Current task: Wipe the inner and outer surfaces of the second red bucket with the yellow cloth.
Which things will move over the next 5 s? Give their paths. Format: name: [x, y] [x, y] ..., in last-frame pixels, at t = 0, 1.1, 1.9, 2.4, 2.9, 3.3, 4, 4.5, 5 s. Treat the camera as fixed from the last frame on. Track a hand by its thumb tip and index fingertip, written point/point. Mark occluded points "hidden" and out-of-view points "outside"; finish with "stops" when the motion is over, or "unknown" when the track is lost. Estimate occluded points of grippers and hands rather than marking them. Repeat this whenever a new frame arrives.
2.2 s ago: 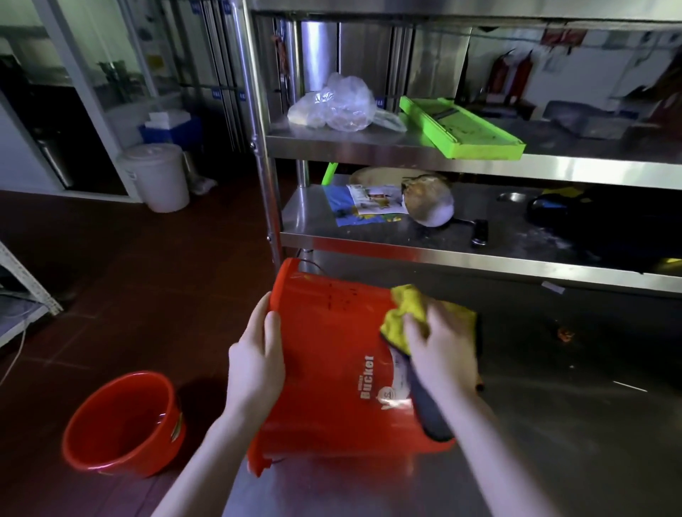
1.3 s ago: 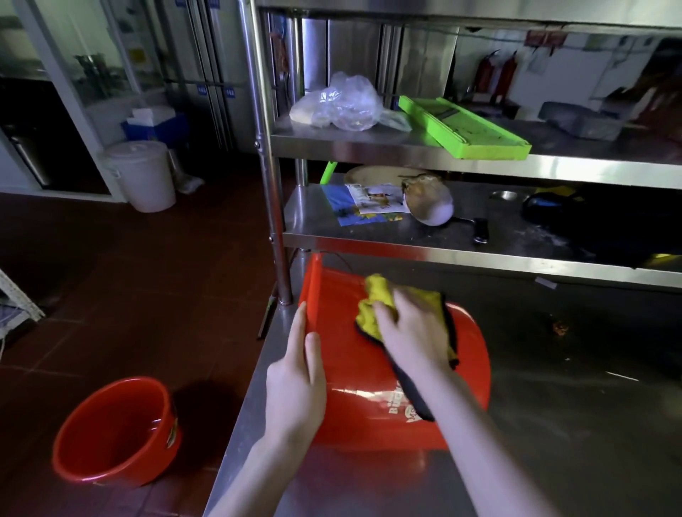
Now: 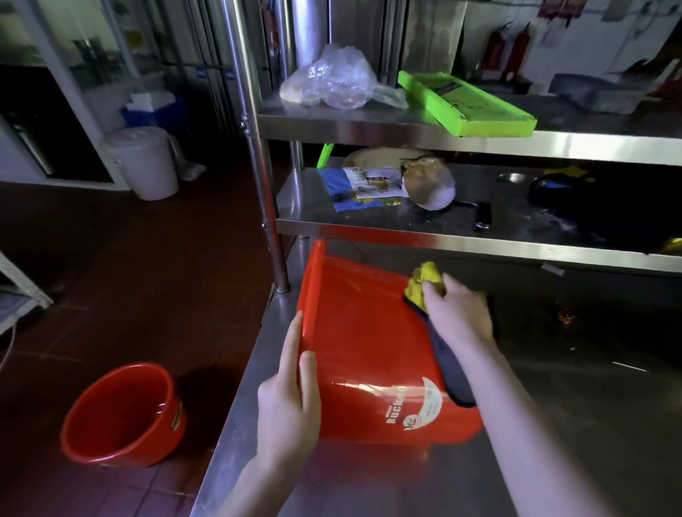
red plastic bucket: [378, 357] [410, 369] [391, 348] [401, 362] [389, 352] [393, 353] [378, 367] [374, 368] [371, 367]
yellow cloth with black backing: [437, 314] [374, 349] [409, 312] [351, 318] [458, 316] [347, 322] [334, 318] [433, 316] [437, 315]
left hand: [307, 355]/[303, 315] [341, 249]/[312, 237] [310, 330]/[309, 297] [306, 354]/[289, 311] [309, 321]/[306, 274] [294, 342]/[298, 296] [269, 333]/[226, 291] [292, 331]/[293, 284] [287, 376]/[278, 335]
right hand: [429, 279]/[436, 285] [336, 377]/[333, 333] [391, 296]/[397, 286] [310, 318]/[315, 289] [454, 291]/[456, 288] [319, 322]/[316, 289] [298, 322]/[303, 290] [426, 289]/[427, 296] [425, 286]/[428, 294]

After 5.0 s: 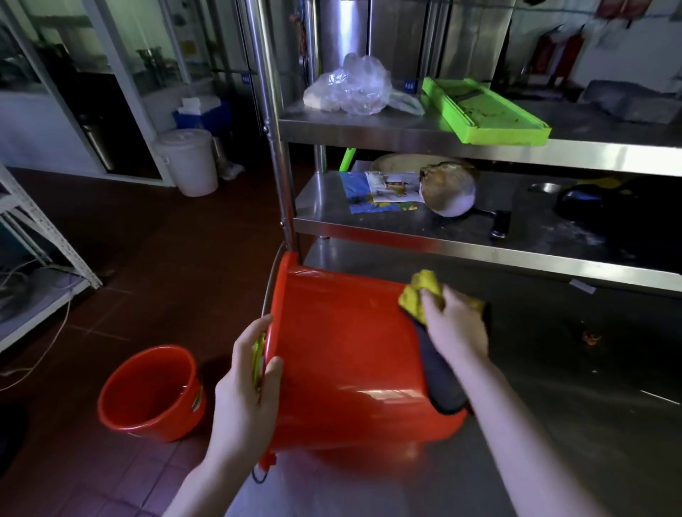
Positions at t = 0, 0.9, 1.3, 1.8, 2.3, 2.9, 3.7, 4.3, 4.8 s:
red plastic bucket: [357, 360] [354, 344] [363, 346] [363, 349] [340, 351] [334, 368] [304, 379] [321, 385] [327, 391]
yellow cloth with black backing: [437, 320] [417, 317] [324, 305] [329, 302] [399, 319] [384, 324] [318, 344] [307, 337] [310, 343]
left hand: [278, 360]/[271, 321] [286, 327]/[281, 274] [277, 339]/[269, 283] [273, 360]/[249, 302] [278, 292]/[266, 260] [260, 342]/[254, 299] [235, 300]/[235, 272] [232, 347]/[230, 307] [236, 355]/[232, 324]
right hand: [426, 289]/[430, 299] [403, 303]/[415, 294] [294, 302]/[301, 277] [294, 288]/[300, 272] [382, 295]/[386, 294] [369, 295]/[376, 298] [294, 335]/[311, 309] [280, 322]/[293, 298] [271, 342]/[287, 315]

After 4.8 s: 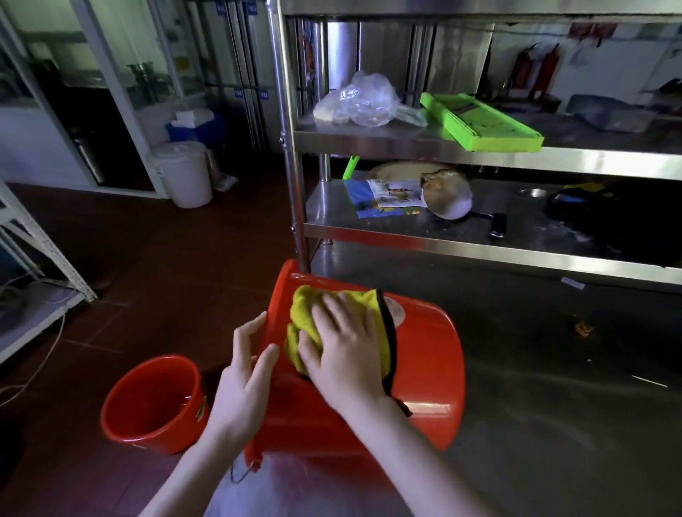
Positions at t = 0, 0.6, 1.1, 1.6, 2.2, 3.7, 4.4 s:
red plastic bucket: [360, 373] [360, 366] [354, 361] [358, 374] [364, 374] [344, 403] [337, 397]
yellow cloth with black backing: [339, 333] [420, 330] [419, 324] [327, 346] [321, 331] [320, 343] [353, 363]
left hand: [276, 343]/[270, 315] [289, 344]/[277, 318] [269, 363]/[266, 330] [279, 281]/[266, 266] [271, 352]/[267, 317] [261, 330]/[259, 311] [287, 346]/[271, 293]
right hand: [305, 332]/[315, 308] [400, 301]/[405, 300] [405, 291]/[409, 301] [296, 359]/[295, 320] [285, 324]/[289, 298] [290, 325]/[291, 297] [330, 399]/[319, 343]

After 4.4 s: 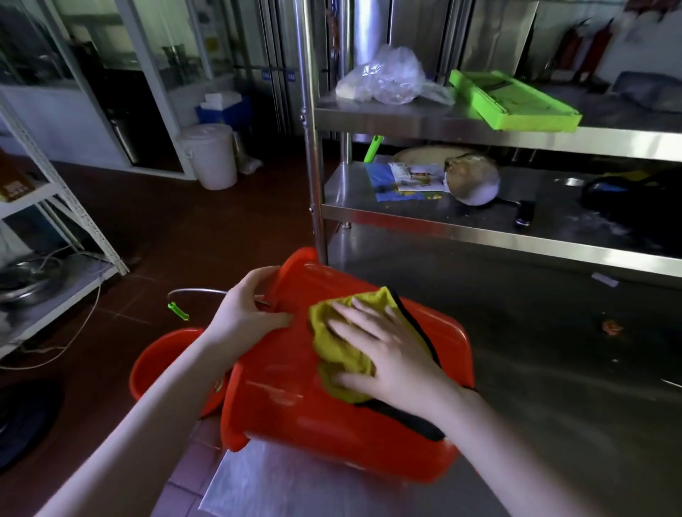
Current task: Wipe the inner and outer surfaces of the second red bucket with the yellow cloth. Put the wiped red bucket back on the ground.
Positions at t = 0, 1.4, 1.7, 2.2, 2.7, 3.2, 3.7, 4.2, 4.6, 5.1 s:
red plastic bucket: [343, 373] [234, 339] [218, 343] [87, 357] [109, 372] [182, 332] [246, 325] [274, 337] stops
yellow cloth with black backing: [362, 343] [381, 395] [381, 395] [381, 395] [381, 395] [381, 395] hidden hidden hidden hidden
left hand: [296, 320]/[283, 268] [212, 418]/[194, 358] [103, 404]/[58, 384] outside [7, 441]/outside [113, 358]/[101, 331] [199, 336]/[198, 316] [240, 342]/[239, 326] [242, 346]/[242, 330] [246, 359]/[250, 348]
right hand: [335, 373]/[328, 319] [298, 310]/[331, 279] [284, 315]/[313, 279] [159, 351]/[172, 300] [160, 362]/[182, 327] [221, 340]/[234, 316] [272, 335]/[281, 322] [294, 348]/[303, 339] [295, 353]/[303, 343] [287, 369]/[291, 363]

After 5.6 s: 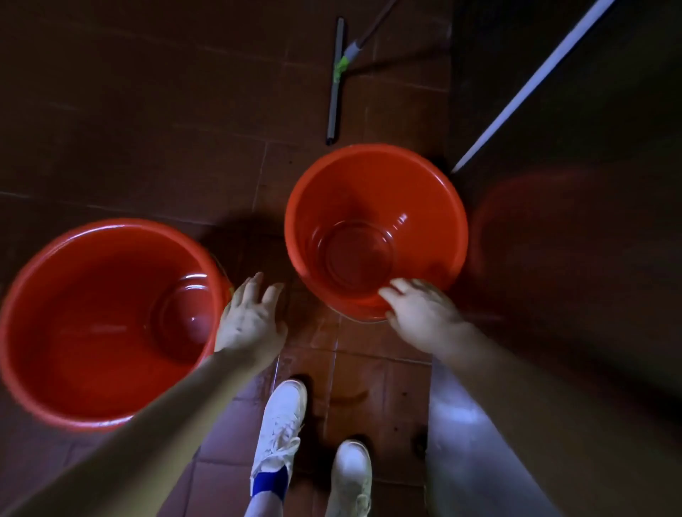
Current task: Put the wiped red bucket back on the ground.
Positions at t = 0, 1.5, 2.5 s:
red plastic bucket: [115, 323] [225, 359] [351, 392]
left hand: [283, 320]/[280, 278] outside/[165, 482] outside/[315, 503]
right hand: [387, 309]/[381, 291] [258, 497]/[251, 492] outside/[399, 516]

